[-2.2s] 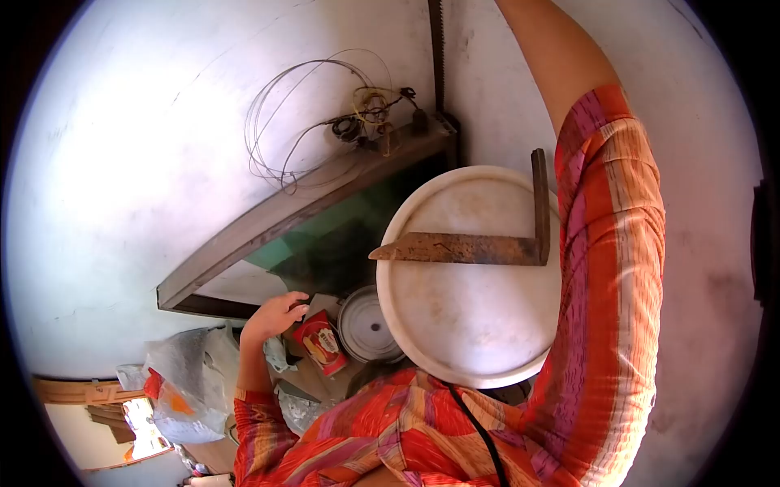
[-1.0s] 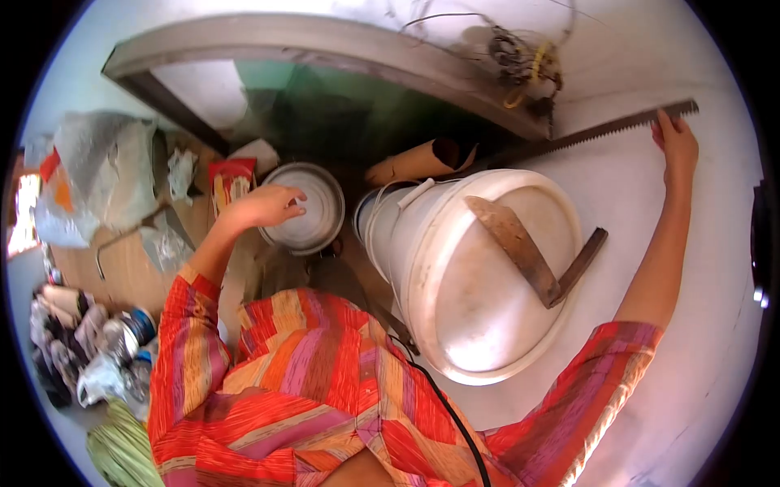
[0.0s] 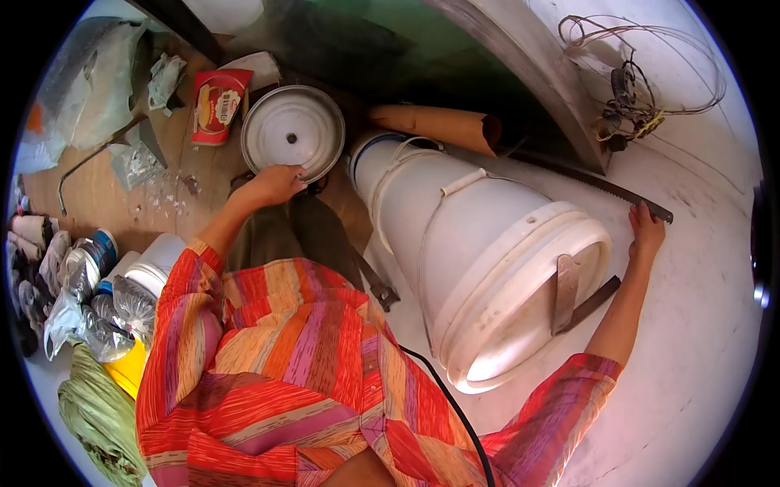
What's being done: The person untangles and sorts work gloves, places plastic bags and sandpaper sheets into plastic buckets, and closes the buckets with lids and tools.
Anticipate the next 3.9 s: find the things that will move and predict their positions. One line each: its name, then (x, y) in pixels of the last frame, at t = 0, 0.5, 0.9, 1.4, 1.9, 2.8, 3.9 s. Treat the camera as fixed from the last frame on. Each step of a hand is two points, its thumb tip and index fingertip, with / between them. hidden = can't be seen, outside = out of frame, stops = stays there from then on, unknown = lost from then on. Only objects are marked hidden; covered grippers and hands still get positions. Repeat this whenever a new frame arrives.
long dark saw blade: (587, 178) (564, 164) (553, 162) (546, 159) (546, 156) hidden hidden
left hand: (303, 185)/(301, 175) (294, 186)/(291, 176) (295, 187)/(293, 177) (300, 187)/(298, 178) (297, 183)/(297, 174) (288, 182)/(287, 172) (303, 209)/(306, 199)
right hand: (642, 201)/(640, 205) (615, 182)/(614, 183) (600, 177)/(597, 179) (587, 175)/(583, 175) (583, 169)/(581, 164) (651, 220)/(650, 206) (302, 378)/(304, 368)

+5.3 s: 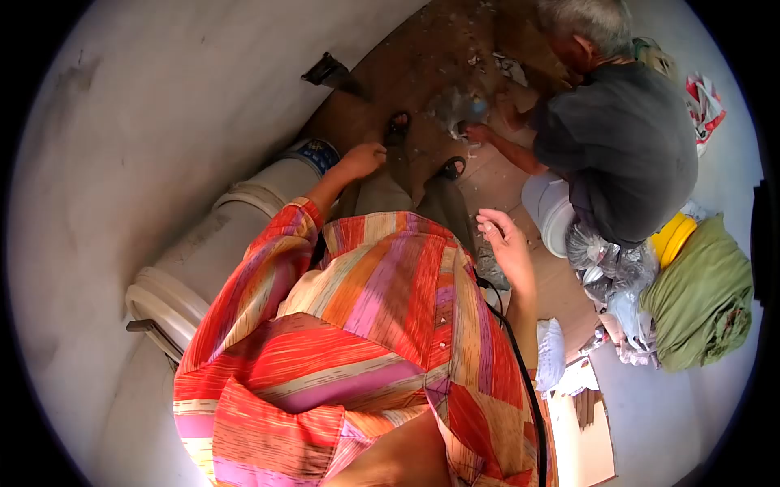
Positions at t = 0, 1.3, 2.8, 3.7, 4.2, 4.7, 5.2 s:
white work glove with blue cuff: (512, 71) (512, 71) (512, 71) (512, 71) (507, 56) (461, 66) (466, 66)
white work glove with blue cuff: hidden hidden hidden hidden hidden (467, 62) (371, 53)
left hand: (384, 157)/(384, 152) (390, 156)/(393, 153) (383, 156)/(386, 154) (484, 161)/(489, 158) (439, 126)/(442, 123) (452, 117)/(450, 112) (383, 63)/(378, 61)
right hand: (488, 226)/(482, 215) (498, 228)/(497, 219) (478, 207)/(478, 200) (503, 101)/(501, 97) (520, 67)/(526, 68) (485, 78)/(482, 76) (481, 49)/(466, 49)

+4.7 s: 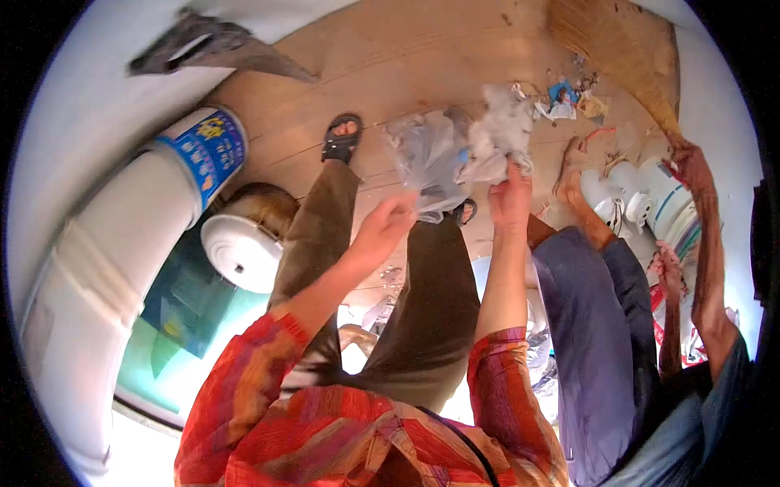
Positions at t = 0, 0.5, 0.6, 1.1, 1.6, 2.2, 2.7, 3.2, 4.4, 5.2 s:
white work glove with blue cuff: (497, 149) outside hidden hidden hidden hidden hidden hidden hidden hidden
white work glove with blue cuff: (505, 112) (185, 65) (114, 123) hidden hidden hidden hidden hidden hidden hidden
left hand: (415, 218)/(417, 199) (194, 140)/(221, 95) (116, 171)/(142, 134) unknown
right hand: (515, 160)/(512, 150) (610, 247)/(571, 195) (612, 316)/(550, 235) unknown

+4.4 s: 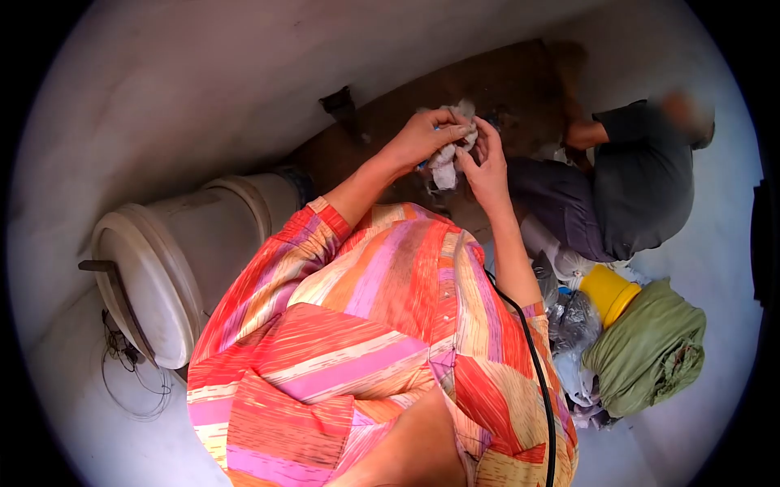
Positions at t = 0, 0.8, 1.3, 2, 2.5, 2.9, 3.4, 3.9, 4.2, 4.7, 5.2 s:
white work glove with blue cuff: (464, 127) (467, 166) (467, 169) (460, 195) (455, 177) (442, 190) (481, 155) (477, 162) (481, 164) (462, 163) (476, 158)
white work glove with blue cuff: (441, 166) (433, 171) (438, 180) (427, 171) (379, 132) (426, 126) (407, 155) (434, 194) (430, 183) (432, 171) (427, 204)
left hand: (466, 127)/(469, 128) (457, 130)/(456, 139) (458, 142)/(458, 151) (451, 130)/(457, 133) (444, 147)/(445, 140) (425, 89)/(426, 84) (425, 124)/(429, 118) (464, 151)/(471, 166) (455, 155)/(455, 159) (449, 135)/(451, 142) (464, 177)/(456, 166)
right hand: (460, 149)/(473, 121) (474, 145)/(478, 139) (472, 154)/(477, 150) (458, 160)/(453, 153) (463, 146)/(456, 145) (448, 171)/(445, 165) (507, 151)/(497, 144) (498, 162)/(490, 144) (514, 168)/(514, 160) (477, 168)/(462, 161) (474, 169)/(479, 154)

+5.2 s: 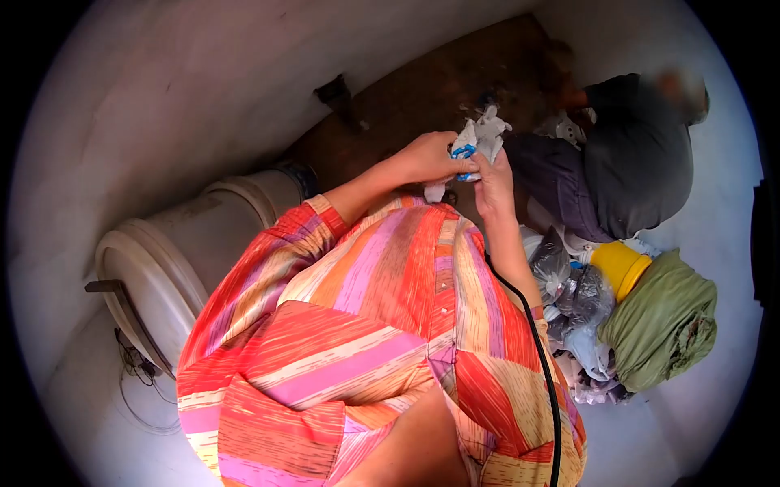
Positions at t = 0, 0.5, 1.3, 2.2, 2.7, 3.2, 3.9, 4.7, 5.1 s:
white work glove with blue cuff: (481, 138) (495, 142) (478, 132) (474, 151) (488, 159) (488, 151) (486, 144) (505, 175) (492, 167)
white work glove with blue cuff: (435, 189) (421, 128) (440, 100) (447, 174) (449, 164) (444, 169) (419, 144) (443, 162) (443, 164)
left hand: (470, 158)/(461, 147) (414, 94)/(420, 103) (470, 130)/(464, 123) (481, 138)/(471, 126) (482, 137)/(471, 126) (476, 140)/(471, 128) (431, 109)/(427, 113) (474, 137)/(472, 130) (489, 130)/(485, 146)
right hand: (481, 149)/(483, 133) (500, 154)/(499, 151) (495, 162)/(504, 148) (489, 145)/(478, 134) (506, 152)/(493, 140) (507, 150)/(493, 137) (514, 154)/(500, 142) (530, 160)/(516, 150) (529, 155)/(507, 142)

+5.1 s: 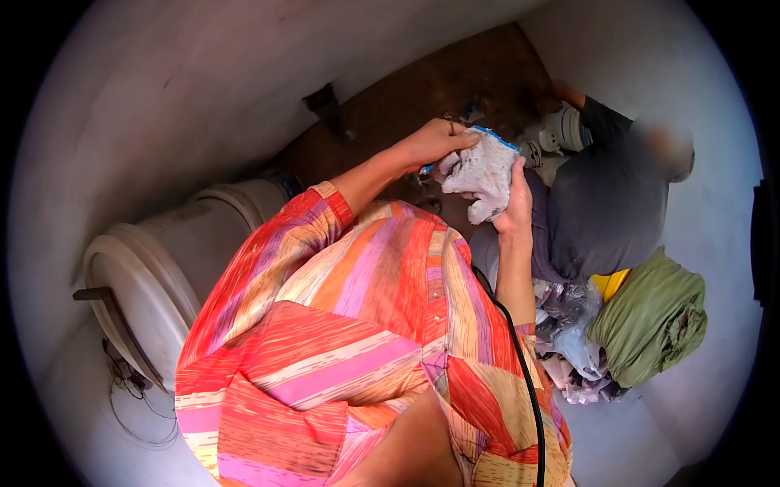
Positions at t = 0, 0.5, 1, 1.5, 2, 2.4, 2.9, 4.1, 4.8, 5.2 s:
white work glove with blue cuff: (484, 172) (481, 186) (496, 194) (473, 178) (461, 170) (458, 169) (499, 201) (473, 172) (454, 197) (471, 183)
white work glove with blue cuff: (436, 169) (414, 132) (365, 137) (408, 161) (430, 189) (428, 187) (377, 142) (413, 164) (429, 146) (429, 160)
left hand: (481, 136)/(477, 151) (429, 109)/(432, 107) (444, 137)/(433, 139) (446, 163)/(436, 148) (453, 165)/(449, 156) (448, 166)/(441, 158) (379, 122)/(379, 121) (434, 139)/(430, 149) (426, 109)/(444, 123) (456, 137)/(453, 144)
right hand: (519, 159)/(497, 148) (495, 168)/(481, 159) (508, 180)/(491, 175) (479, 169)/(473, 160) (477, 163)/(465, 157) (464, 171)/(459, 170) (502, 196)/(503, 188) (493, 146)/(488, 140) (457, 173)/(456, 172) (467, 167)/(469, 147)

